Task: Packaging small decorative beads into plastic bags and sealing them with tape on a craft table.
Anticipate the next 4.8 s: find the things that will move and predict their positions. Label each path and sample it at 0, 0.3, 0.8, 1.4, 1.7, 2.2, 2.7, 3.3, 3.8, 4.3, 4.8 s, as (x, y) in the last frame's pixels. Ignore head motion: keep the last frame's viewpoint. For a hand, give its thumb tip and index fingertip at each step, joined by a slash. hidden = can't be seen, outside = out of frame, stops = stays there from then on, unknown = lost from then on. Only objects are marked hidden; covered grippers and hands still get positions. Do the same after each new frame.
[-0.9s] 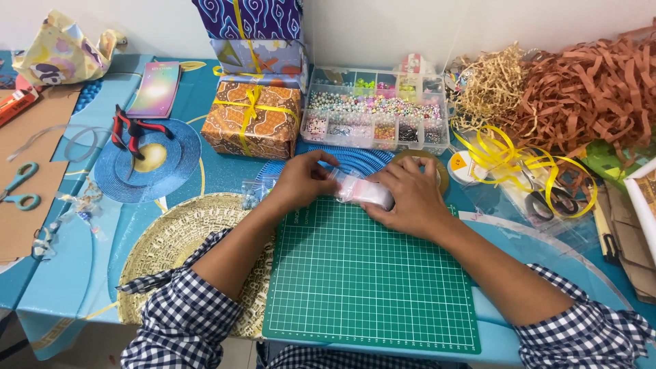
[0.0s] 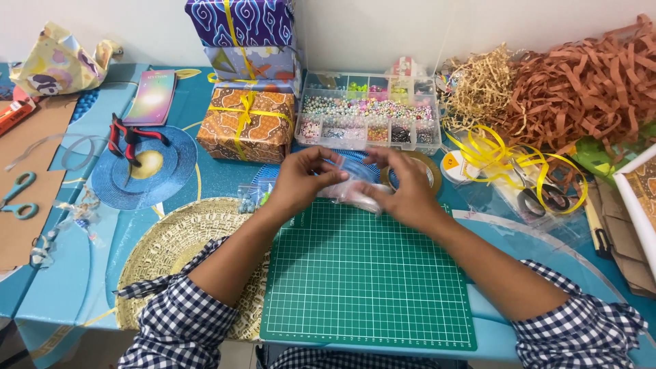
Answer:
single small clear zip bag: (351, 170) (364, 173) (366, 175) (356, 178) (355, 181) stops
left hand: (349, 178)/(345, 162) (355, 172)/(357, 169) (355, 179)/(358, 176) (359, 178)/(359, 174) (361, 177)/(359, 174) (356, 174)/(357, 175) (353, 179)/(355, 182) (356, 185)/(356, 189) (363, 190)/(365, 164) (365, 189)/(364, 167) (358, 182)/(354, 162)
right hand: (357, 188)/(364, 156) (374, 167)/(376, 162) (377, 166)/(378, 164) (362, 181)/(361, 174) (360, 186)/(359, 173) (357, 186)/(356, 174) (359, 185)/(357, 176) (370, 183)/(371, 181) (366, 188)/(366, 186) (363, 186)/(368, 173) (367, 185)/(357, 180)

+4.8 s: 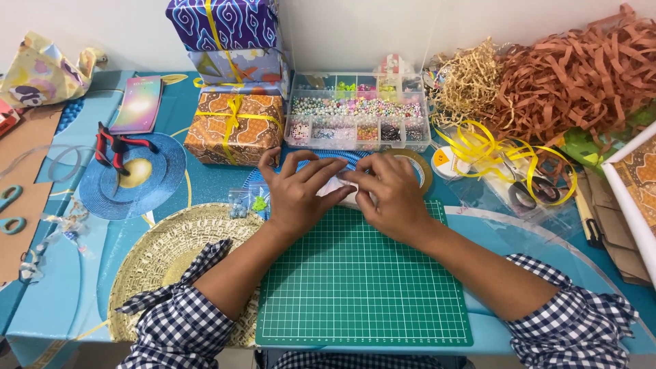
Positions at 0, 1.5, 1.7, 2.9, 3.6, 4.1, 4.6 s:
single small clear zip bag: (346, 184) (351, 145) (352, 145) (347, 141) stops
left hand: (349, 183)/(344, 163) (361, 151)/(352, 134) (361, 149)/(353, 134) (357, 145)/(349, 132) stops
right hand: (358, 185)/(347, 181) (362, 95)/(363, 91) (361, 97)/(363, 91) (371, 87)/(367, 83) (357, 95)/(358, 94) stops

